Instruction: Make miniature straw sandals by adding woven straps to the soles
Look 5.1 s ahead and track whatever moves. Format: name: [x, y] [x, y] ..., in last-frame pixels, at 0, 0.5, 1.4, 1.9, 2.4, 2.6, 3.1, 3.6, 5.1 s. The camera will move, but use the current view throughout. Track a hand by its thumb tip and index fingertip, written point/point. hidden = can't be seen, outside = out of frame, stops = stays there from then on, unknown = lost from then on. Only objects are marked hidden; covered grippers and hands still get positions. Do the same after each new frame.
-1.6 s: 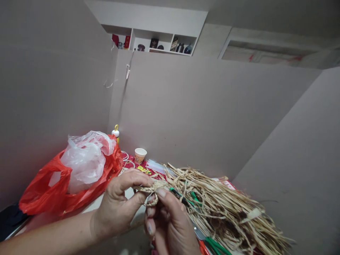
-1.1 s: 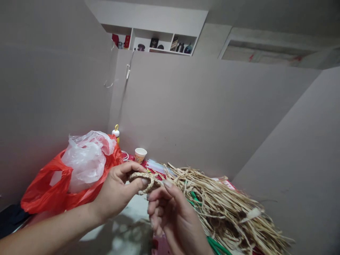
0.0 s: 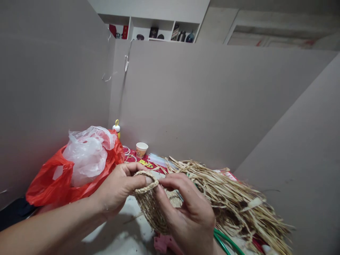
miniature woven straw sandal: [151, 201] [147, 203] [142, 203] [141, 205] [140, 207] [140, 198] [138, 179] [148, 166] [145, 184]
left hand: [154, 181]/[152, 180] [151, 183]/[149, 182] [149, 178]/[146, 178] [151, 177]/[148, 181] [149, 174]/[145, 179] [145, 167]/[141, 173] [136, 152]/[137, 156] [132, 152]/[142, 155] [147, 185]/[149, 187]
right hand: [161, 187]/[159, 186] [158, 187]/[156, 192] [155, 185]/[150, 182] [154, 186]/[149, 184] [150, 186]/[146, 183] [154, 181]/[154, 169] [145, 190]/[149, 195] [150, 175]/[148, 177] [180, 182]/[175, 177]

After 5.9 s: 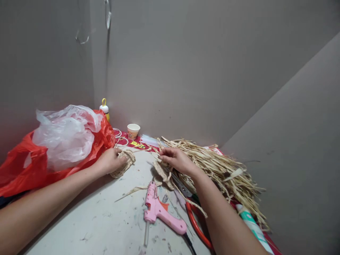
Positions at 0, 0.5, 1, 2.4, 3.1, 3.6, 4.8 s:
miniature woven straw sandal: [123, 163] [118, 162] [111, 157] [111, 157] [111, 157] hidden [117, 162]
miniature woven straw sandal: [164, 171] [165, 155] [141, 188] [136, 172] [132, 169] [127, 165] [147, 173]
thin twisted straw strand: [171, 172] [179, 143] [155, 152] [151, 157] [162, 147] [151, 160] [151, 159]
left hand: [129, 159]/[125, 156] [121, 151]/[109, 156] unknown
right hand: [160, 158]/[161, 159] [180, 139]/[182, 139] [160, 153]/[160, 156] [153, 159]/[157, 165] [167, 143]/[162, 151] [143, 163]/[143, 140] [153, 161]/[150, 152]

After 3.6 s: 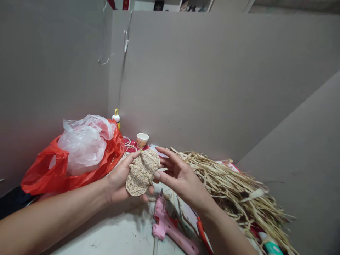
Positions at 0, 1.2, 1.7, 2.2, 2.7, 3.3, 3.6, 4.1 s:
miniature woven straw sandal: hidden [126, 169] [136, 161] [145, 170] [141, 175] [143, 172] [143, 172] [142, 177]
miniature woven straw sandal: [142, 173] [157, 183] [158, 191] stops
thin twisted straw strand: [161, 170] [160, 169] [164, 159] [164, 156] [159, 160] [152, 159] stops
left hand: [141, 152]/[159, 165] [125, 166]/[124, 159] [137, 157]/[135, 153] [147, 159]/[144, 151] [148, 160]/[145, 153] [146, 160]/[140, 153] [146, 160]/[139, 150] [146, 162]/[141, 154]
right hand: [154, 173]/[154, 149] [163, 171]/[160, 162] [164, 157]/[164, 161] [168, 158]/[169, 158] [163, 162]/[165, 163] [156, 166]/[159, 167] stops

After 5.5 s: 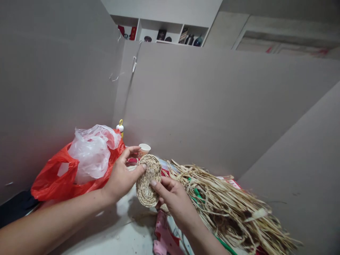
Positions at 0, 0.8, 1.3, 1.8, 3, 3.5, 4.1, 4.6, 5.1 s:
miniature woven straw sandal: [148, 181] [148, 180] [151, 173] [150, 175] [145, 170] [141, 182] [141, 184] [146, 186] [160, 196]
thin twisted straw strand: [152, 178] hidden hidden hidden [164, 169] [184, 170] [179, 208] [165, 195] [167, 190]
left hand: [144, 165]/[143, 152] [152, 176]/[157, 165] [153, 174]/[153, 175] [149, 174]/[146, 180] [145, 166]/[146, 165] [142, 185]/[145, 176] [140, 188]/[139, 177] [144, 190]/[143, 180] [154, 187]/[152, 173]
right hand: [150, 180]/[152, 191] [150, 179]/[153, 191] [152, 184]/[155, 195] [154, 187]/[153, 195] [166, 170]/[166, 182] [186, 171]/[192, 187] [180, 206]/[184, 206] [165, 196]/[166, 193] [169, 194]/[171, 203]

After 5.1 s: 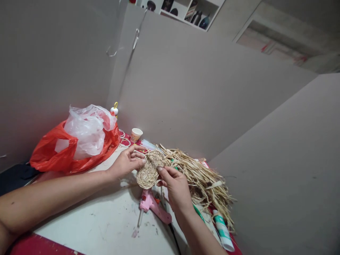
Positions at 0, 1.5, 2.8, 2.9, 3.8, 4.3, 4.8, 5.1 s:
miniature woven straw sandal: [150, 169] [152, 181] [149, 184] [149, 184] [153, 178] [159, 177] [163, 180] [165, 183]
thin twisted straw strand: [157, 165] [159, 173] [157, 177] [157, 177] [156, 171] [158, 166] stops
left hand: [147, 162]/[145, 152] [155, 171]/[155, 166] [159, 178]/[158, 176] [159, 179]/[157, 179] [159, 172]/[159, 173] [156, 170]/[154, 174] [158, 171]/[156, 175] [160, 173]/[159, 174]
right hand: [158, 167]/[158, 174] [159, 177]/[156, 183] [159, 177]/[155, 185] [158, 179]/[155, 188] [160, 177]/[161, 190] [161, 176]/[158, 178] [162, 177]/[160, 175] [165, 179]/[162, 172]

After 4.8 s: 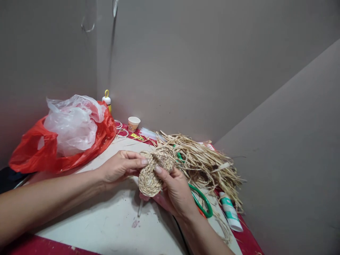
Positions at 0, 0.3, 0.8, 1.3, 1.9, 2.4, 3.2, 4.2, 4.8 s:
miniature woven straw sandal: [156, 171] [159, 174] [159, 178] [158, 177] [158, 171] [157, 172] [158, 168] [148, 166] [146, 169]
thin twisted straw strand: [150, 157] [151, 158] [150, 159] [149, 158] [148, 156] [147, 155] [150, 153] [155, 159] [151, 164]
left hand: [150, 162]/[148, 166] [151, 164]/[151, 165] [151, 168]/[148, 169] [150, 167]/[146, 171] [149, 165]/[145, 169] [150, 166]/[146, 170] [146, 155]/[148, 162] [150, 165]/[151, 170] [150, 168]/[149, 175]
right hand: [155, 168]/[154, 165] [158, 170]/[156, 162] [155, 173]/[155, 156] [154, 171]/[152, 160] [155, 168]/[151, 167] [155, 169]/[149, 169] [156, 165]/[152, 169] [158, 167]/[158, 182] [154, 169]/[155, 187]

